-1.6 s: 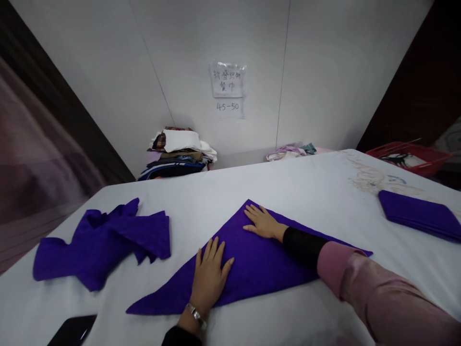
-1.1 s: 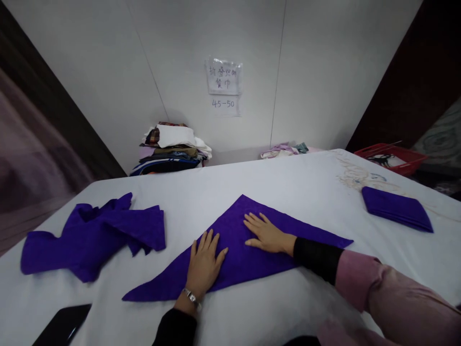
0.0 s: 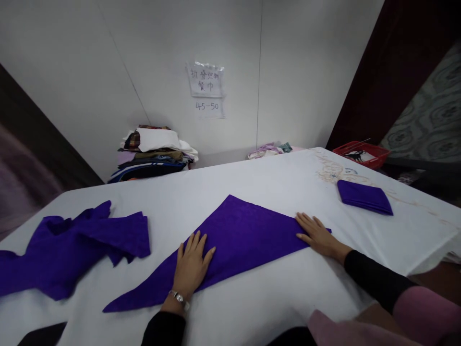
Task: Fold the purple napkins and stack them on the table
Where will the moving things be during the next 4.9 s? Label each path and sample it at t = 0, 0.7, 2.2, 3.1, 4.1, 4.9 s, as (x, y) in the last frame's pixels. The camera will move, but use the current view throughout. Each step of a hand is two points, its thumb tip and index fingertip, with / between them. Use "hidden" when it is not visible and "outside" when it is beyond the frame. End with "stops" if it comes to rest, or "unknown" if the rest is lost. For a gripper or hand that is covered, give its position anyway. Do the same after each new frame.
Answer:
left hand: (213, 249)/(207, 235) (214, 249)/(208, 235) (195, 294)/(173, 277) (154, 297)/(119, 302) (223, 254)/(208, 240) (222, 254)/(209, 240)

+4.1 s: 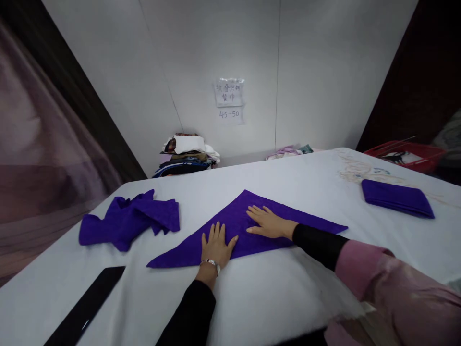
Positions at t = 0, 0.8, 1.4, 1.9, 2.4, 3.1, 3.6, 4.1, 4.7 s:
right hand: (248, 231)/(246, 212) (261, 248)/(253, 224) (319, 232)/(314, 215) (343, 219)/(338, 217) (341, 230)/(340, 228) (339, 226)/(346, 230) (302, 239)/(295, 224) (291, 263)/(281, 236) (274, 246)/(268, 222)

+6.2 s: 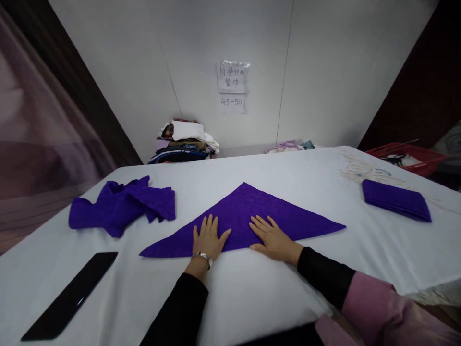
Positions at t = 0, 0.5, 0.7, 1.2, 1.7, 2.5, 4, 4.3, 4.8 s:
purple triangular napkin: (243, 221) (241, 221) (241, 221) (245, 215) (241, 221) (239, 218) (239, 228) (238, 230) (236, 224)
left hand: (228, 229)/(216, 217) (187, 226)/(173, 222) (192, 220)/(177, 217) (250, 218)/(242, 206) (202, 220)/(195, 210) (191, 237)/(198, 226) (194, 226)/(191, 222) (195, 227)/(192, 222) (192, 227)/(188, 223)

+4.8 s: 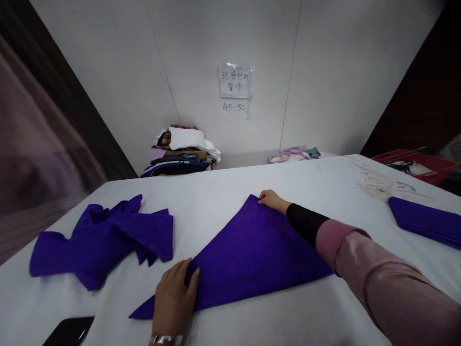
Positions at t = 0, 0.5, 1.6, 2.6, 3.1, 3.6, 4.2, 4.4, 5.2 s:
right hand: (260, 204)/(259, 202) (262, 211)/(259, 212) (267, 205)/(264, 201) (258, 203)/(255, 206) (267, 234)/(262, 236) (270, 249)/(263, 248) (277, 230)/(268, 224) (272, 225)/(263, 217) (262, 202)/(269, 207)

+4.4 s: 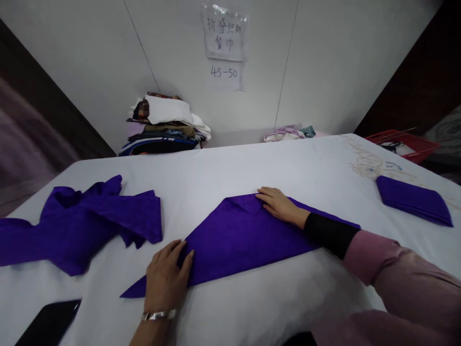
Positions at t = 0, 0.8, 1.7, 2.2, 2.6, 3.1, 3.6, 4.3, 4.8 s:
purple triangular napkin: (241, 237) (242, 233) (242, 235) (243, 232) (245, 228) stops
left hand: (191, 252)/(186, 242) (190, 252)/(186, 242) (190, 252)/(186, 242) (189, 250)/(183, 241) (184, 251)/(177, 242) (181, 252)/(173, 245) (180, 254)/(174, 246) stops
right hand: (265, 205)/(255, 197) (255, 183)/(262, 187) (257, 205)/(253, 193) (299, 210)/(295, 198) (325, 217)/(319, 205) (342, 214)/(335, 207) (322, 223)/(317, 209) (346, 218)/(336, 212) (313, 232)/(307, 215)

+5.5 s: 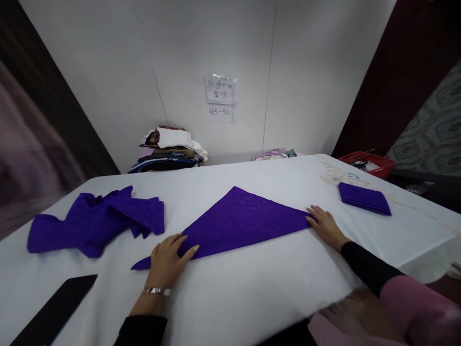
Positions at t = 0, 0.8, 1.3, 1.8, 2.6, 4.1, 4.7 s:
purple triangular napkin: (236, 222) (235, 222) (236, 221) (238, 218) (233, 223) (260, 215) (259, 212)
left hand: (195, 246)/(187, 237) (183, 258)/(191, 244) (193, 256)/(196, 242) (258, 247)/(250, 227) (175, 261)/(176, 249) (236, 226)/(231, 214) (248, 231)/(242, 217)
right hand: (308, 217)/(305, 210) (259, 240)/(252, 227) (259, 243)/(252, 228) (259, 253)/(249, 232) unknown

